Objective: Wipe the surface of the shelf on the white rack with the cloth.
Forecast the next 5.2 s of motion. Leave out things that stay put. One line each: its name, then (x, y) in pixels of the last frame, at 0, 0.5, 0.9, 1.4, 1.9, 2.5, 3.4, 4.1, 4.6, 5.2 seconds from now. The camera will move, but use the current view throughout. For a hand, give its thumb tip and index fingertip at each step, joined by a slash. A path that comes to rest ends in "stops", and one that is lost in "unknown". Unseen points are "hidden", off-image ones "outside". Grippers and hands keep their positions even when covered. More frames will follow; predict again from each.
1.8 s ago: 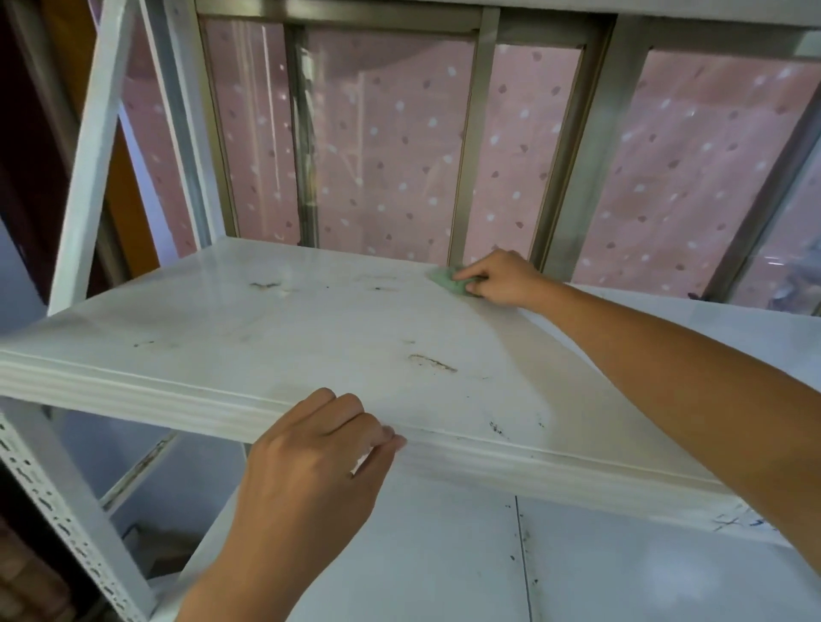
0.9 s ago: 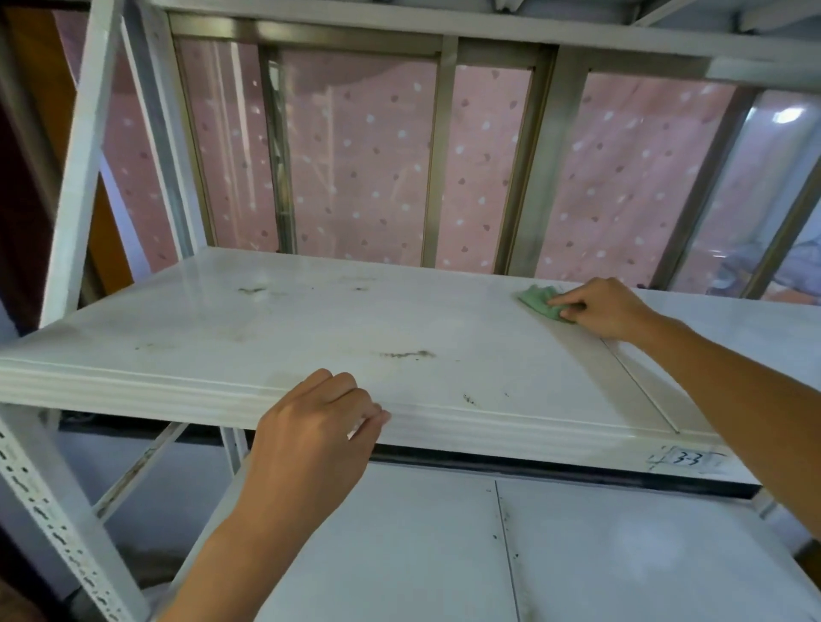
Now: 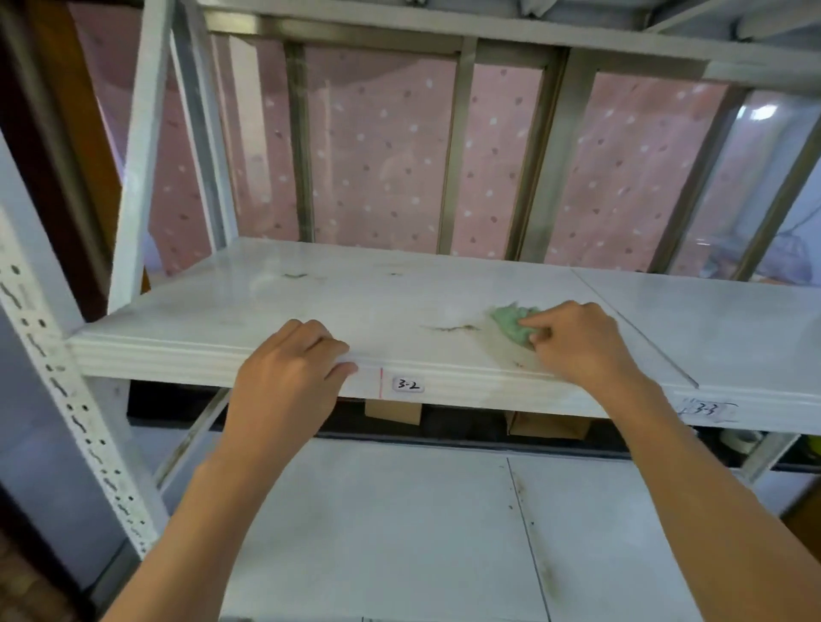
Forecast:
green cloth: (516, 324) (496, 268) (388, 269) (388, 256) (347, 295) (340, 253) (319, 251) (233, 264) (82, 310) (292, 311)
left hand: (341, 360)/(337, 356) (270, 352)/(277, 358) (273, 352)/(278, 362) (272, 348)/(275, 358) (266, 357)/(270, 366) (260, 352)/(270, 372) (265, 356)/(267, 369) (264, 392)/(276, 365) (81, 374)/(96, 396) (124, 333)/(141, 329)
right hand: (542, 329)/(520, 322) (505, 273)/(500, 267) (415, 278)/(398, 267) (406, 267)/(395, 257) (377, 306)/(355, 295) (353, 256)/(345, 249) (335, 254)/(324, 248) (246, 265)/(242, 262) (104, 322)/(97, 322) (300, 328)/(307, 323)

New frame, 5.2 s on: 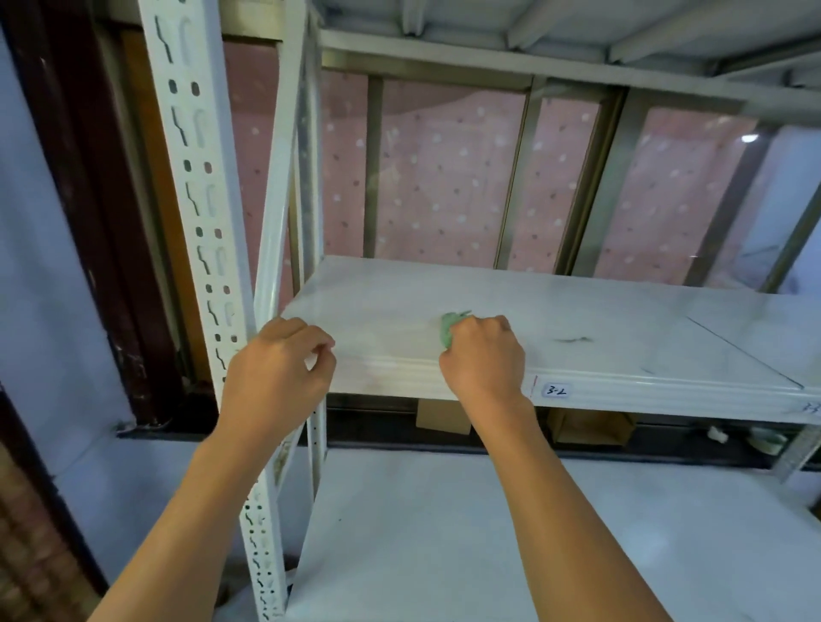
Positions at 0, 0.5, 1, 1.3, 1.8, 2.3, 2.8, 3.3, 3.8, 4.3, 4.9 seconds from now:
green cloth: (452, 327) (413, 323) (375, 320) (385, 326) (401, 336) (304, 283) (420, 264) (618, 290) (564, 315) (713, 350) (694, 352)
left hand: (320, 348)/(328, 344) (296, 349)/(307, 342) (297, 337)/(303, 335) (231, 351)/(252, 336) (305, 354)/(302, 349) (365, 338)/(347, 354) (352, 321)/(335, 361) (340, 332)/(323, 355) (463, 330)/(450, 350) (447, 348)/(437, 363) (435, 353)/(436, 355)
right hand: (464, 342)/(463, 338) (355, 316)/(353, 308) (398, 323)/(394, 332) (260, 345)/(264, 349) (401, 341)/(391, 349) (316, 284)/(305, 286) (423, 265)/(426, 264) (620, 292)/(625, 294) (573, 327)/(561, 320) (707, 354)/(705, 349) (696, 353)/(692, 355)

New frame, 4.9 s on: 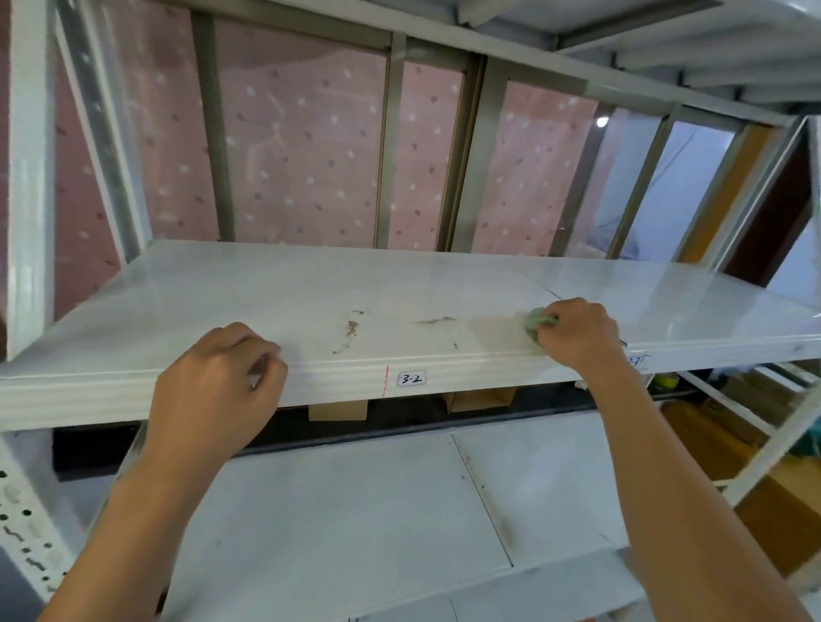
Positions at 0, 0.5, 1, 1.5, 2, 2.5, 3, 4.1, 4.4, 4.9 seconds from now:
green cloth: (540, 322) (381, 323) (512, 321) (380, 319) (435, 304) (323, 357) (503, 327) outside (187, 356) (555, 316)
left hand: (263, 355)/(273, 355) (269, 350)/(273, 357) (264, 352)/(275, 356) (263, 349)/(276, 353) (265, 353)/(275, 355) (255, 323)/(266, 322) (233, 354)/(236, 361) outside/(10, 376) (142, 387)/(161, 351) (287, 354)/(274, 342)
right hand: (541, 323)/(540, 324) (391, 321)/(372, 316) (515, 322)/(504, 315) (394, 320)/(379, 316) (431, 309)/(421, 295) (338, 375)/(305, 367) (509, 326)/(496, 316) (19, 387)/(5, 361) (191, 356)/(194, 354) (558, 317)/(565, 332)

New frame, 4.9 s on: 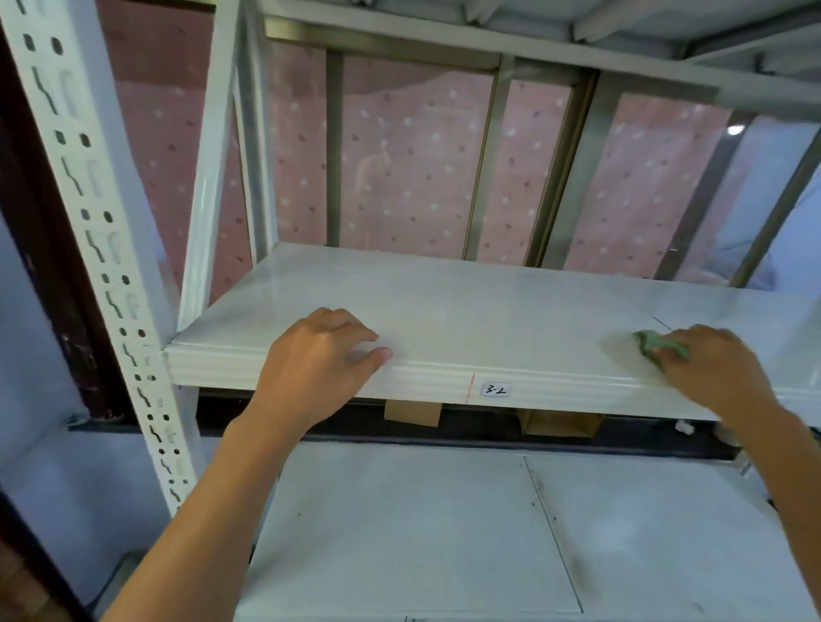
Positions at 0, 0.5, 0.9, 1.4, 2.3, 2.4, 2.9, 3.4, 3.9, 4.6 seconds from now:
green cloth: (658, 345) (447, 307) (230, 332) (263, 326) (629, 331) (652, 330) (291, 304) (434, 287) (560, 290) (349, 258)
left hand: (384, 351)/(372, 339) (345, 344)/(341, 340) (204, 349)/(224, 303) (234, 359)/(243, 349) (422, 367)/(402, 347) (421, 365)/(401, 347) (304, 348)/(294, 346) (363, 370)/(350, 339) (435, 363)/(404, 343) (408, 350)/(388, 343)
right hand: (663, 346)/(670, 363) (452, 309)/(456, 323) (229, 330)/(232, 338) (260, 335)/(257, 309) (647, 337)/(644, 332) (660, 332)/(654, 329) (310, 310)/(299, 306) (426, 291)/(440, 303) (566, 291)/(581, 292) (360, 261)/(369, 266)

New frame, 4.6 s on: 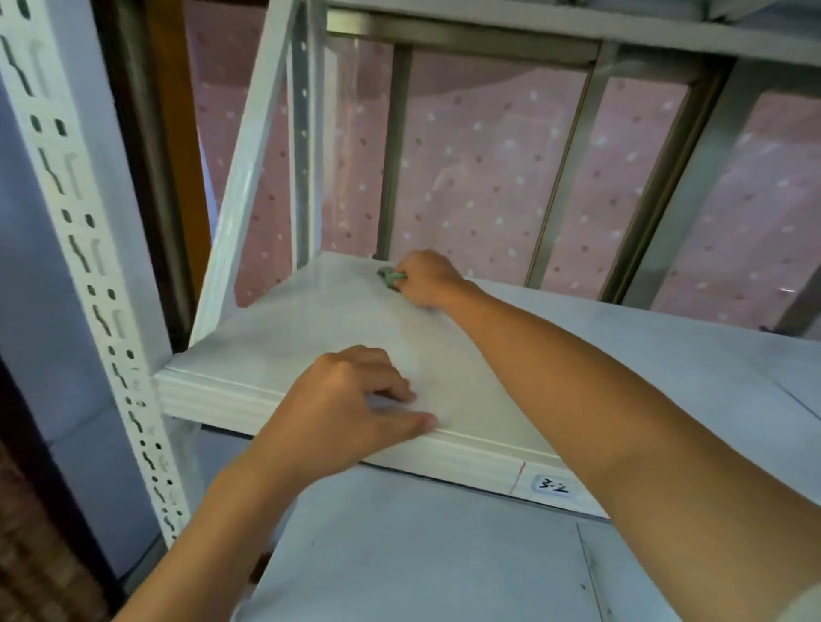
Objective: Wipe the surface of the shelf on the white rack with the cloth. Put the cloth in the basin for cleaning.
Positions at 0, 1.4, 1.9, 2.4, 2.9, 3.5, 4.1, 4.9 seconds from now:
green cloth: (391, 277) (728, 467) (245, 370) (151, 372) (345, 591) outside hidden hidden
left hand: (438, 418)/(416, 398) (373, 468)/(376, 436) (94, 513)/(106, 483) (60, 506)/(86, 469) (339, 556)/(351, 542) outside unknown
right hand: (403, 281)/(413, 287) (745, 487)/(733, 502) (248, 408)/(256, 391) (159, 383)/(173, 387) (331, 584)/(336, 539) outside unknown

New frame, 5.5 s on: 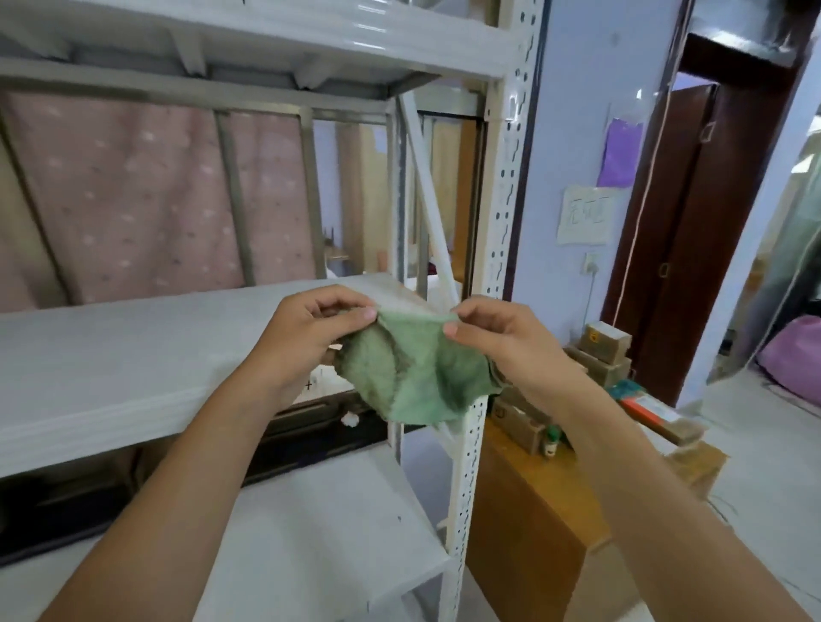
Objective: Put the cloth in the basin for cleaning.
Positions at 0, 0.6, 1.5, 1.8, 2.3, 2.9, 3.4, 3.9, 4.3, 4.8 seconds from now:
green cloth: (414, 365) (297, 342) (300, 399) (347, 421) (581, 497) outside outside outside outside outside
left hand: (371, 312)/(376, 312) (195, 312)/(194, 287) (291, 374)/(281, 367) (339, 392)/(335, 379) (544, 452)/(549, 433) outside outside outside outside outside
right hand: (442, 320)/(443, 326) (299, 280)/(312, 290) (329, 354)/(341, 319) (352, 405)/(360, 393) (609, 481)/(610, 462) outside outside outside outside outside

